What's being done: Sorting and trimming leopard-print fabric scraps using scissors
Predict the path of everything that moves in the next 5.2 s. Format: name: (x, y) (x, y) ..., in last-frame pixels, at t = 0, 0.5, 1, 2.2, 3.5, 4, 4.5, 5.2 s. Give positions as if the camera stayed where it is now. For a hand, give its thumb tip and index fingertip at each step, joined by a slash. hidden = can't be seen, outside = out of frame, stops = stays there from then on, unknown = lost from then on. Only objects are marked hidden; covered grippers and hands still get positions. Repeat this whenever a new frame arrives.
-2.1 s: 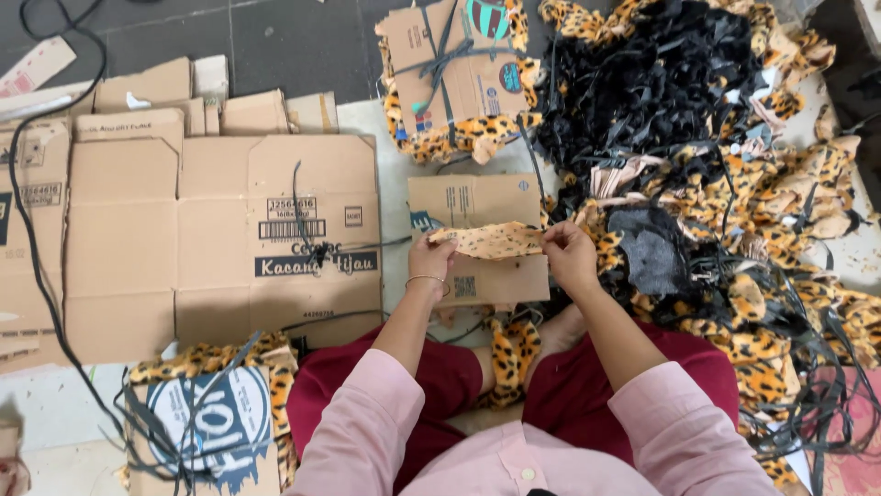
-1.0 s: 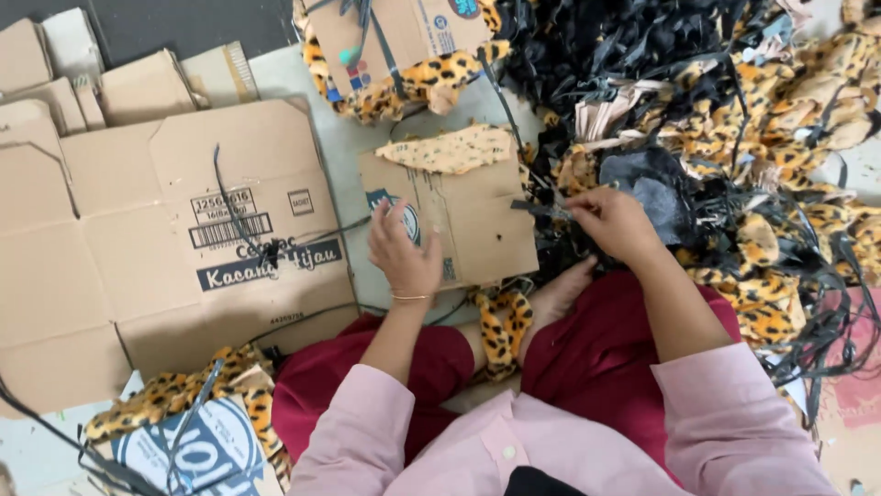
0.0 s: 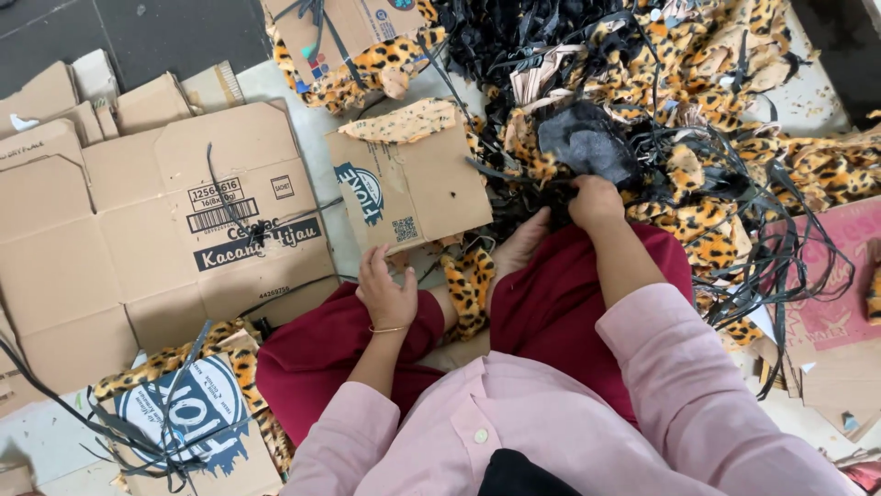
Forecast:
teal-handled scissors: hidden hidden hidden (548, 178) (839, 165) (730, 174) (647, 177) (696, 138)
large leopard fabric scrap: hidden hidden hidden (748, 238) (778, 160) (630, 173) (597, 182) (614, 162)
left hand: (410, 272)/(386, 246) (434, 284)/(436, 253) (469, 259)/(487, 226) (547, 170)/(550, 154) (667, 217)/(655, 187) (615, 229)/(589, 183) (628, 238)/(607, 170) (667, 209)/(658, 192)
right hand: (579, 196)/(572, 184) (551, 187)/(553, 182) (541, 190)/(551, 180) (537, 227)/(557, 193) (778, 181)/(827, 163) (723, 228)/(741, 196) (647, 221)/(661, 191) (692, 183)/(716, 149)

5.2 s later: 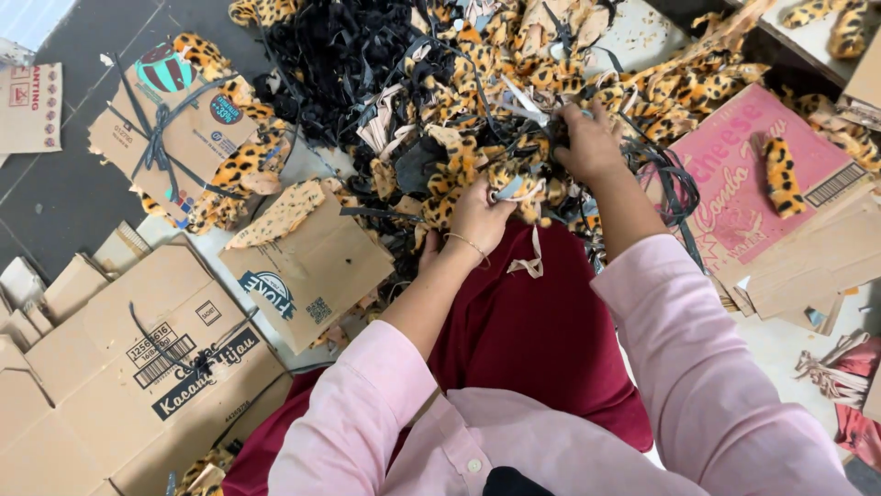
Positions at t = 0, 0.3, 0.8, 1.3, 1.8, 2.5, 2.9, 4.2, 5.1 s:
teal-handled scissors: (537, 114) (613, 97) (799, 233) (806, 245) (811, 254) (821, 380) (741, 223) (701, 225) (623, 210)
tangle of long black strips: (658, 176) (619, 195) (702, 213) (774, 294) (743, 369) (790, 379) (733, 375) (838, 348) (838, 348)
clump of leopard and grey scraps: (516, 186) (478, 159) (499, 189) (499, 189) hidden hidden hidden hidden hidden
left hand: (518, 202)/(508, 187) (475, 171)/(462, 149) (704, 271)/(703, 133) (654, 290)/(636, 291) (735, 430)/(739, 436) (734, 368)/(727, 321) (668, 354)/(673, 320) (552, 186)/(524, 170) (559, 190)/(528, 167)
right hand: (554, 155)/(559, 116) (609, 143)/(616, 116) (743, 267)/(770, 219) unknown

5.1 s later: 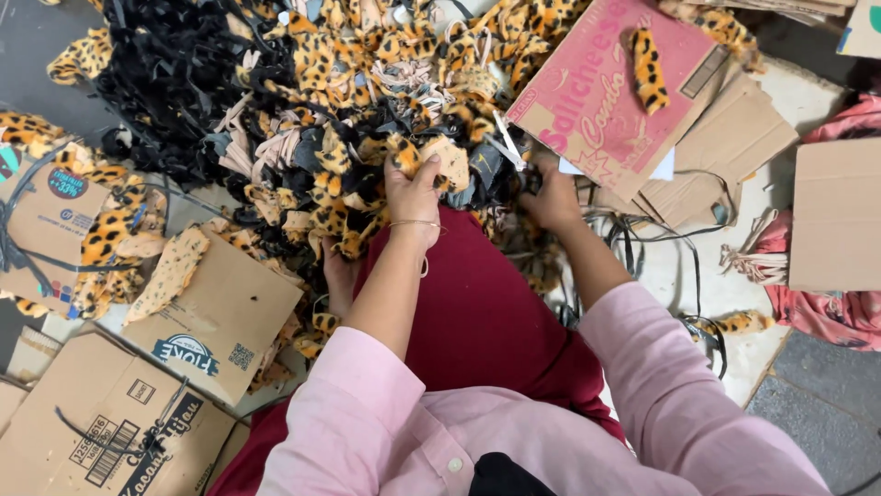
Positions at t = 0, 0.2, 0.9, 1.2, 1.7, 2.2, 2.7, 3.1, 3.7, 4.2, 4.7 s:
teal-handled scissors: (516, 157) (503, 136) (555, 202) (570, 166) (579, 167) (592, 271) (679, 272) (603, 222) (463, 202) (484, 193) (399, 186)
tangle of long black strips: (647, 269) (647, 269) (647, 269) (647, 269) (647, 269) (639, 292) (677, 331) (728, 352) (685, 303) stops
bunch of leopard fabric scraps: (431, 158) (431, 161) (350, 161) (341, 167) (341, 167) (341, 167) (341, 167) (341, 167) (341, 167) (341, 167) hidden
small leopard fabric scrap: hidden hidden (526, 234) (537, 229) (539, 238) (403, 157) (403, 144) (441, 109) stops
short leopard fabric strip: hidden hidden hidden hidden hidden (557, 275) (557, 275) (557, 275) (552, 276) (548, 278) (409, 156)
left hand: (437, 158)/(402, 144) (434, 154)/(413, 145) (376, 175)/(296, 167) (485, 195)/(477, 153) (545, 238)/(537, 187) (394, 155)/(381, 150) (380, 157)/(366, 147) (534, 210)/(529, 190) (474, 188)/(473, 175) (496, 198)/(493, 172) (378, 179)/(373, 157)
right hand: (528, 194)/(535, 168) (503, 180)/(511, 148) (552, 241)/(555, 208) (563, 217)/(575, 181) (549, 209)/(562, 185) (599, 296)/(605, 265) (686, 308)/(694, 232) (619, 280)/(639, 216) (534, 234)/(532, 211) (558, 288)/(562, 264) (411, 190)/(408, 153)

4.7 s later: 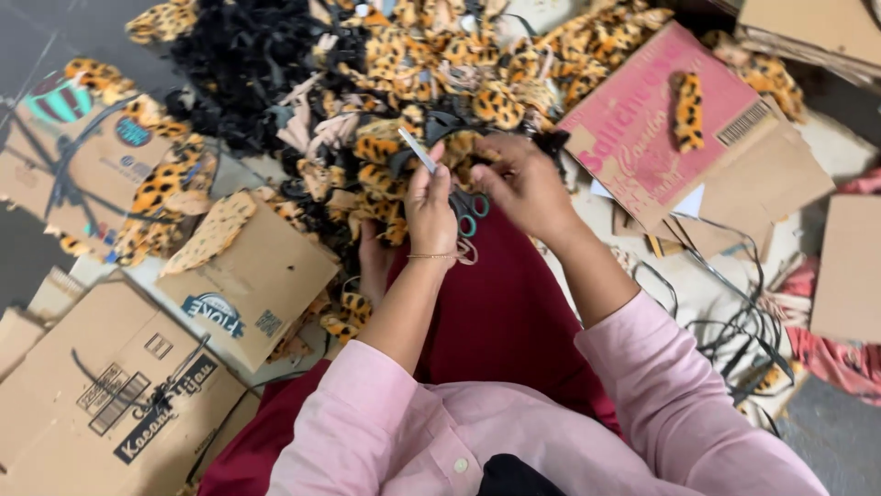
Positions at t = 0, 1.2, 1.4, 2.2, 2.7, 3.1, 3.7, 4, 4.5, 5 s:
teal-handled scissors: (443, 182) hidden hidden hidden hidden (460, 167) stops
triangular leopard fabric scrap: hidden (357, 188) (342, 245) (248, 374) (230, 345) (219, 313) (195, 272) (200, 269) (200, 278) (203, 288)
left hand: (439, 166)/(436, 145) (372, 212)/(378, 201) (335, 229)/(368, 224) (244, 324)/(243, 305) (225, 339)/(211, 339) (230, 321)/(215, 294) (212, 298)/(194, 275) (219, 297)/(199, 277) (236, 290)/(213, 275) (318, 285)/(311, 271)
right hand: (474, 177)/(475, 143) (393, 122)/(403, 127) (361, 180)/(369, 179) (311, 356)/(299, 340) (298, 292)/(293, 274) (296, 262)/(284, 263) (259, 233)/(249, 233) (264, 228)/(253, 222) (274, 245)/(276, 246) (364, 307)/(360, 301)

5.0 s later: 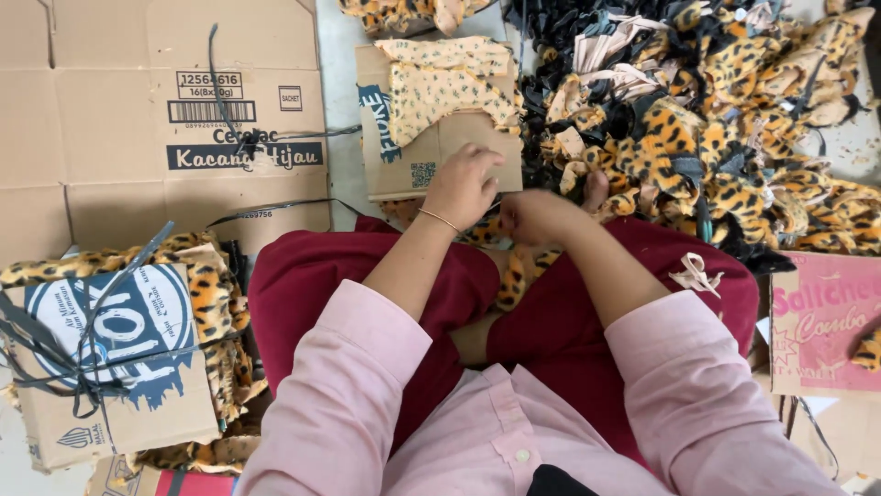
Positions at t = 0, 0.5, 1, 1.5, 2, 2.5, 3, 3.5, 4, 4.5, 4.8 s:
long leopard fabric strip: (518, 273) (569, 173) (603, 151) (629, 100) (581, 100) (523, 81) (465, 55) (453, 69) (449, 63) (449, 72) (460, 59)
left hand: (496, 180)/(505, 164) (542, 247)/(539, 248) (519, 205)/(526, 183) (514, 192)/(514, 173) (556, 100)/(578, 84) (472, 71)/(479, 60) (414, 80)/(405, 60) (406, 96)/(403, 79) (398, 83)/(392, 73) (416, 99)/(418, 74) (418, 73)/(417, 55)
right hand: (514, 235)/(511, 226) (628, 104)/(650, 108) (719, 99)/(745, 96) (729, 82)/(773, 51) (594, 143)/(598, 95) (550, 135)/(560, 105) (501, 82)/(512, 33) (493, 84)/(503, 45) (494, 86)/(500, 77) (487, 101)/(483, 75) (496, 82)/(504, 75)

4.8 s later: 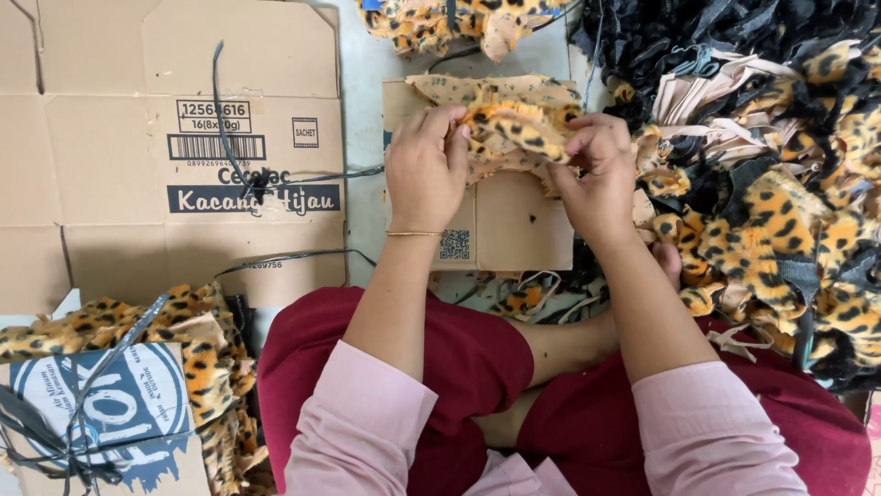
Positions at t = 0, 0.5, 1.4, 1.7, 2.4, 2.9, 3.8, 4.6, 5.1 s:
long leopard fabric strip: (515, 128) (508, 132) (511, 130) (507, 129) (489, 130) (479, 132) stops
rounded leopard fabric scrap: hidden hidden hidden hidden hidden hidden (788, 190) (548, 219) (540, 223)
left hand: (459, 134)/(459, 114) (450, 146)/(457, 122) (490, 161)/(487, 146) (476, 140)/(474, 134) (509, 163)/(509, 111) (565, 189)/(568, 131) (734, 234)/(709, 188) (533, 209)/(521, 177) (501, 219)/(522, 203)
right hand: (558, 151)/(570, 149) (529, 173)/(523, 151) (531, 174)/(535, 160) (547, 162)/(536, 154) (501, 188)/(521, 128) (600, 163)/(617, 128) (780, 190)/(821, 159) (576, 208)/(576, 162) (568, 216)/(560, 197)

